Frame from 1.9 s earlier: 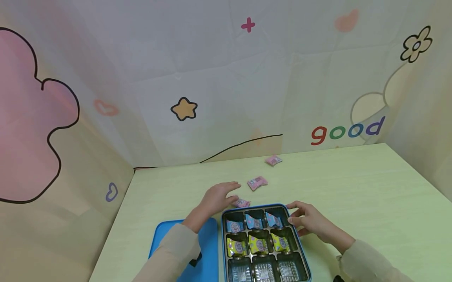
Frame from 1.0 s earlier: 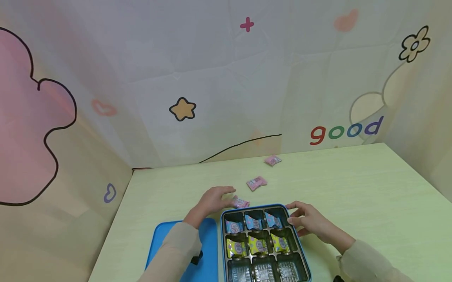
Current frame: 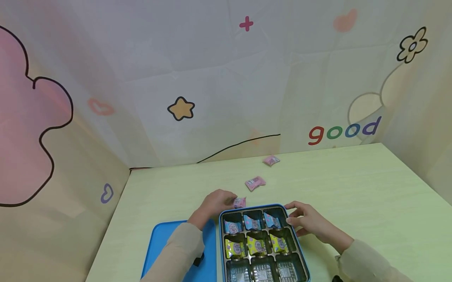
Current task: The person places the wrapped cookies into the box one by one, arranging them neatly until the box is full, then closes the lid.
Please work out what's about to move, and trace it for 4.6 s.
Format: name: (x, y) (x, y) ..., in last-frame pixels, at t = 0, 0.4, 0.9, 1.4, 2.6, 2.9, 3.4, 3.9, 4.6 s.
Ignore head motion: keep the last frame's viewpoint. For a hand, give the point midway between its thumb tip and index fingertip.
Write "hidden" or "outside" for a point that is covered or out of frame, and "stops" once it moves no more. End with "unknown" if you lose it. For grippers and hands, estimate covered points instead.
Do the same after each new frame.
pink wrapped cookie: (239, 202) (239, 201) (236, 200) (232, 199) (230, 196) (232, 196) (235, 204) (238, 219) (241, 237)
left hand: (238, 198) (237, 198) (234, 197) (230, 196) (226, 197) (229, 196) (232, 202) (235, 215) (240, 231)

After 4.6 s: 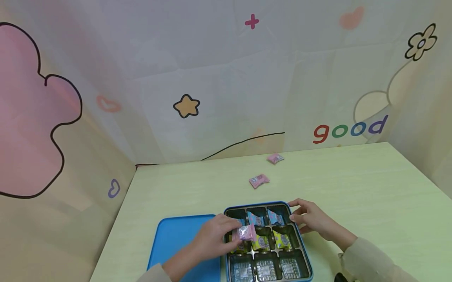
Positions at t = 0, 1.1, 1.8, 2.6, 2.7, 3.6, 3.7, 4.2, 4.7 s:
pink wrapped cookie: (245, 233) (244, 261) (243, 266) (243, 270) stops
left hand: (244, 228) (243, 252) (243, 256) (246, 258) (246, 258) (245, 242) (245, 238) (244, 222) (248, 207)

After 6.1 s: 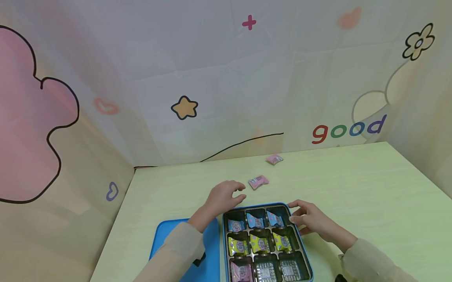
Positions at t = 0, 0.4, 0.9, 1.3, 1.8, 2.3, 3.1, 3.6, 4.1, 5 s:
left hand: (247, 189) (248, 185) (251, 181) (253, 181) (255, 183) (257, 187) (256, 190) (251, 193) (258, 189) (255, 190)

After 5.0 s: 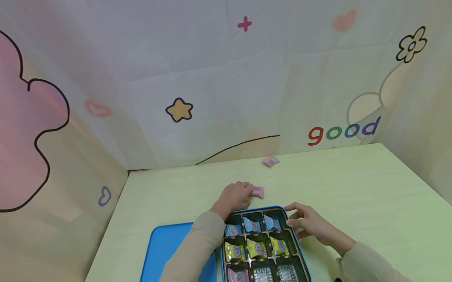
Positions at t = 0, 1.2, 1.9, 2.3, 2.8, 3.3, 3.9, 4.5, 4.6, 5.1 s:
pink wrapped cookie: (256, 192) (252, 195) (244, 189) (241, 189) (244, 189) (244, 189) (243, 189) (240, 192) stops
left hand: (251, 192) (249, 192) (242, 183) (242, 186) (245, 190) (241, 192) (239, 191) (238, 192) stops

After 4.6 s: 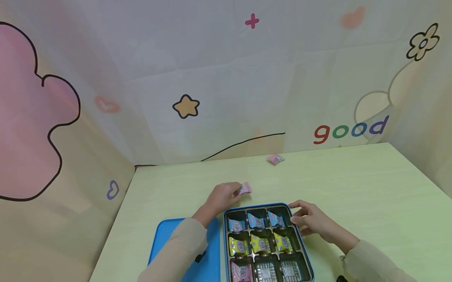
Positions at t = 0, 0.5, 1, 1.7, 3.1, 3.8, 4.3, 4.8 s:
pink wrapped cookie: (244, 189) (245, 192) (248, 198) (257, 214) (267, 253) (269, 269) (268, 272) (266, 270)
left hand: (242, 190) (243, 192) (247, 197) (253, 211) (263, 248) (265, 262) (266, 267) (262, 263)

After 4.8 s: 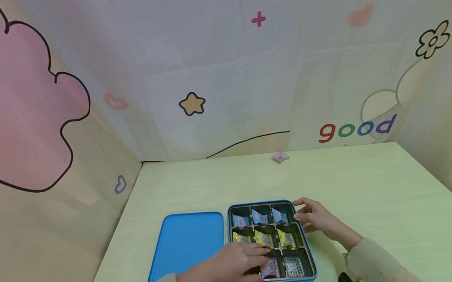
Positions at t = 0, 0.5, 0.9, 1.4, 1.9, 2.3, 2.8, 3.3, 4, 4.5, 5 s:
left hand: (266, 259) (260, 245) (244, 229) (235, 222) stops

